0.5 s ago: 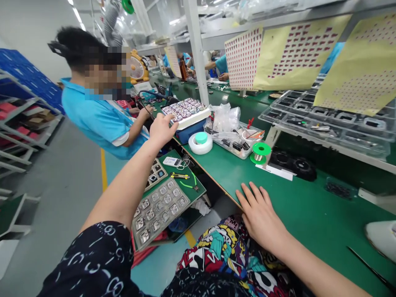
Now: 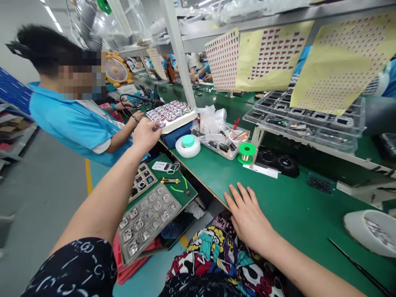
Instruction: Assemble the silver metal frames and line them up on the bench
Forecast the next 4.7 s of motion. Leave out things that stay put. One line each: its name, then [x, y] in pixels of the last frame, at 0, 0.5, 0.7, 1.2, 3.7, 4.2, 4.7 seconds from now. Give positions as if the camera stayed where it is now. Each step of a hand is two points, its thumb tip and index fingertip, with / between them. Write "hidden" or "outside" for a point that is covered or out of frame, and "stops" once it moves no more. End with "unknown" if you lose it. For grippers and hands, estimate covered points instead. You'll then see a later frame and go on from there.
small silver metal frame: [156, 126] [278, 171] [310, 190] [294, 196] [287, 190] stops
left hand: [159, 129]/[158, 128] [272, 178]/[273, 176] [299, 189]/[300, 190] [288, 199]/[287, 198] [294, 196]/[292, 190] [290, 191]/[293, 189] [290, 189]/[289, 188]
right hand: [232, 214]/[224, 194] [281, 180]/[273, 170] [321, 187]/[301, 181] [296, 194]/[294, 193] [281, 195]/[290, 190] [282, 195]/[292, 190] unknown

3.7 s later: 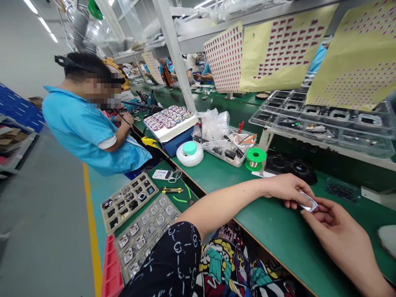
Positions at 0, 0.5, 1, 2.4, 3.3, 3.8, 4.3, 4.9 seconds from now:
small silver metal frame: [309, 203] [308, 203] [309, 202] [306, 190] [299, 205] hidden hidden hidden
left hand: [320, 212]/[314, 203] [314, 205]/[315, 201] [314, 202]/[310, 200] [316, 195]/[322, 191] [298, 210]/[302, 213] [311, 218]/[312, 224] [311, 220]/[307, 228] [311, 222]/[308, 229]

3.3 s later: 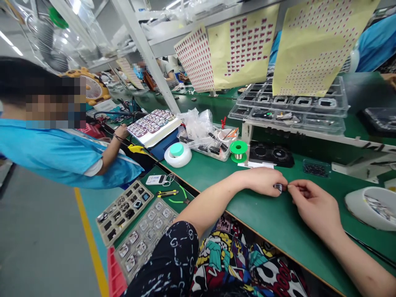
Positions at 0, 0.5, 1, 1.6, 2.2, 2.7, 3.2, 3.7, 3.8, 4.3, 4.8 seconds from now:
small silver metal frame: [278, 187] hidden hidden hidden hidden hidden [285, 185] stops
left hand: [278, 192]/[282, 193] [289, 196]/[291, 202] [289, 198]/[286, 206] [290, 200]/[288, 207] [287, 202]/[288, 207] [284, 193]/[283, 192] [295, 186]/[293, 184] [289, 185]/[289, 183] [290, 185]/[289, 182] [292, 183]/[292, 180] [277, 171]/[282, 173]

